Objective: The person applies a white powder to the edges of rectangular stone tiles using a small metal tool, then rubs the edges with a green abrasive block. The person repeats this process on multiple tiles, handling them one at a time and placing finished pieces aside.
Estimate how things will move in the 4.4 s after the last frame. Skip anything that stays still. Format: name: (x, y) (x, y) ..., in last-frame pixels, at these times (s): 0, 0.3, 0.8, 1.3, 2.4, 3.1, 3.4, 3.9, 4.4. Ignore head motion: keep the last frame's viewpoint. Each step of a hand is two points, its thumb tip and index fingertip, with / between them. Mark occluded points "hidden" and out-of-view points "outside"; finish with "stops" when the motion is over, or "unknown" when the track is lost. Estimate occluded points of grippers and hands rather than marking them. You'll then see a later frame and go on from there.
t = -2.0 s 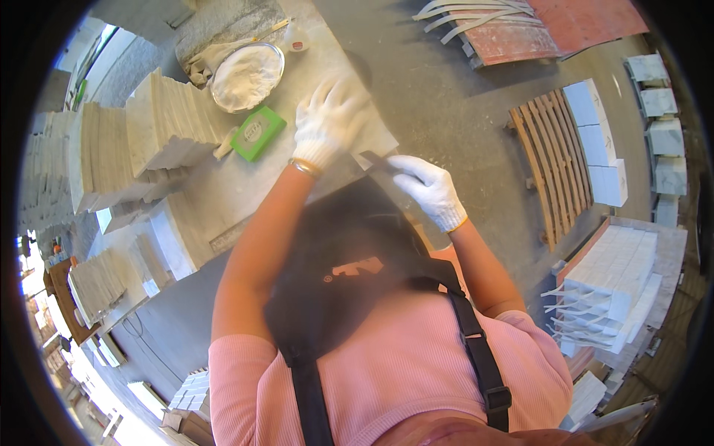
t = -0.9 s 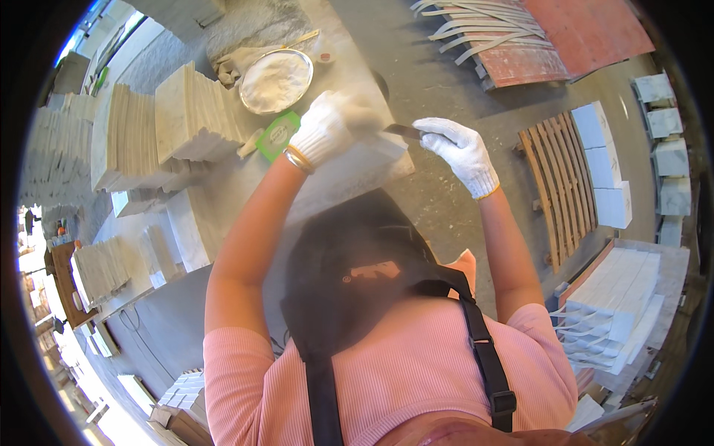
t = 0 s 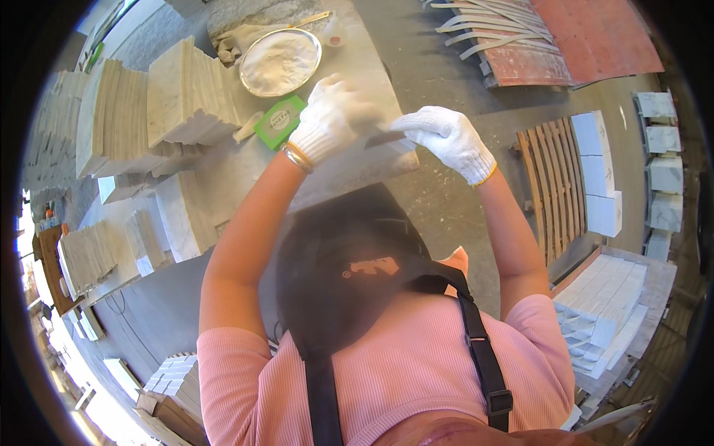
small metal scraper blade: (386, 138) (395, 143) (395, 138) (400, 131) (401, 137) (409, 130) (410, 130) (422, 133) (434, 142)
left hand: (361, 123)/(374, 119) (360, 122)/(372, 119) (361, 124)/(375, 120) (358, 119)/(376, 116) (363, 123)/(375, 120) (361, 121)/(376, 116) (361, 120)/(376, 117) (360, 122)/(374, 118) (358, 155)/(364, 146)
right hand: (414, 139)/(399, 127) (422, 141)/(405, 132) (424, 142)/(411, 131) (423, 147)/(418, 129) (432, 145)/(415, 128) (428, 152)/(424, 129) (421, 151)/(421, 128) (433, 157)/(432, 133) (443, 164)/(441, 145)

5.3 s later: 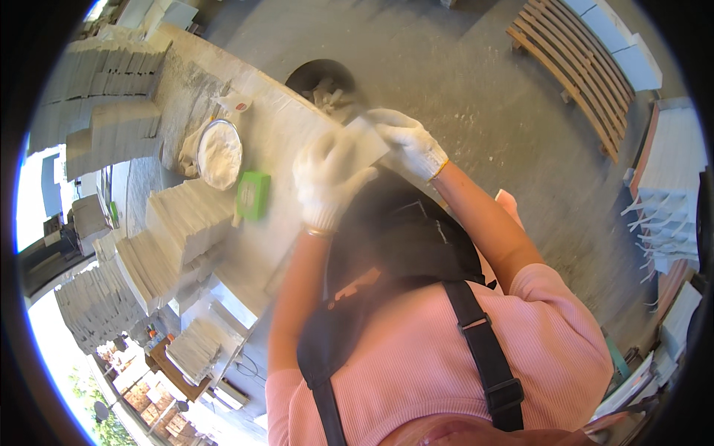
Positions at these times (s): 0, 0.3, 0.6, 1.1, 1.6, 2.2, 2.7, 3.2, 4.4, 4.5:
small metal scraper blade: (366, 115) (374, 133) (375, 134) (377, 135) (376, 132) (383, 137) (373, 123) (385, 133) (374, 136) (376, 136)
right hand: (380, 126)/(365, 116) (388, 141)/(372, 134) (391, 143)/(372, 135) (390, 144)/(375, 136) (392, 140)/(377, 131) (399, 152)/(386, 139) (391, 132)/(377, 120) (398, 144)/(387, 132) stops

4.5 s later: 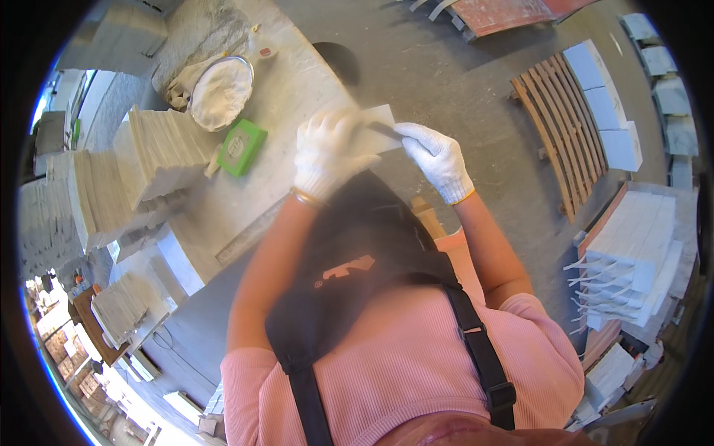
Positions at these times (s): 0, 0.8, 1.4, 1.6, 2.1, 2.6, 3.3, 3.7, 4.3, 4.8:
white rectangular stone tile: (366, 133) (363, 134) (359, 135) (360, 136) (360, 134) (359, 132) (368, 131) (366, 128) (366, 153) (374, 156)
small metal scraper blade: (385, 130) (386, 130) (384, 129) (384, 133) (374, 137) (365, 147) (392, 115) (423, 140) (435, 98) (420, 102)
left hand: (372, 157)/(358, 118) (373, 157)/(361, 118) (365, 159)/(353, 120) (367, 161)/(357, 120) (367, 159)/(358, 119) (367, 156)/(356, 120) (369, 157)/(360, 118) (371, 159)/(356, 115) (377, 189)/(364, 132) (370, 196)/(383, 153)
right hand: (408, 142)/(400, 126) (404, 145)/(395, 131) (407, 143)/(397, 126) (403, 151)/(394, 132) (395, 156)/(385, 136) (380, 161)/(375, 142) (410, 132)/(399, 113) (441, 151)/(438, 135) (447, 121)/(442, 112) (446, 128)/(447, 114)

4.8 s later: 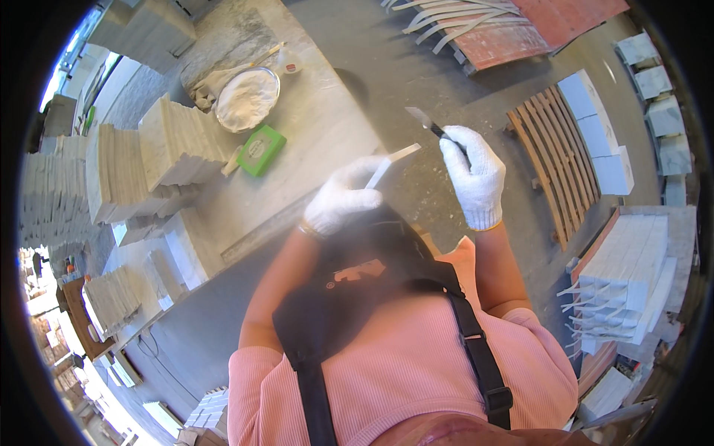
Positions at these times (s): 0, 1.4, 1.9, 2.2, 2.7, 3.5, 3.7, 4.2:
white rectangular stone tile: (385, 166) (350, 189) (361, 154) (360, 154) (362, 156) stops
small metal scraper blade: (426, 122) (410, 134) (402, 148) (385, 149) (421, 153) (383, 150) (385, 145) (409, 155)
left hand: (381, 198)/(392, 165) (347, 169)/(348, 174) (363, 152)/(356, 133) (364, 178)/(355, 136) (359, 181)/(361, 139) (355, 187)/(364, 157) stops
right hand: (448, 145)/(449, 132) (432, 136)/(424, 134) (415, 158)/(411, 155) (401, 156)/(398, 154) (437, 162)/(435, 158) (406, 146)/(398, 144) (406, 144)/(396, 138) (430, 160)/(423, 146)

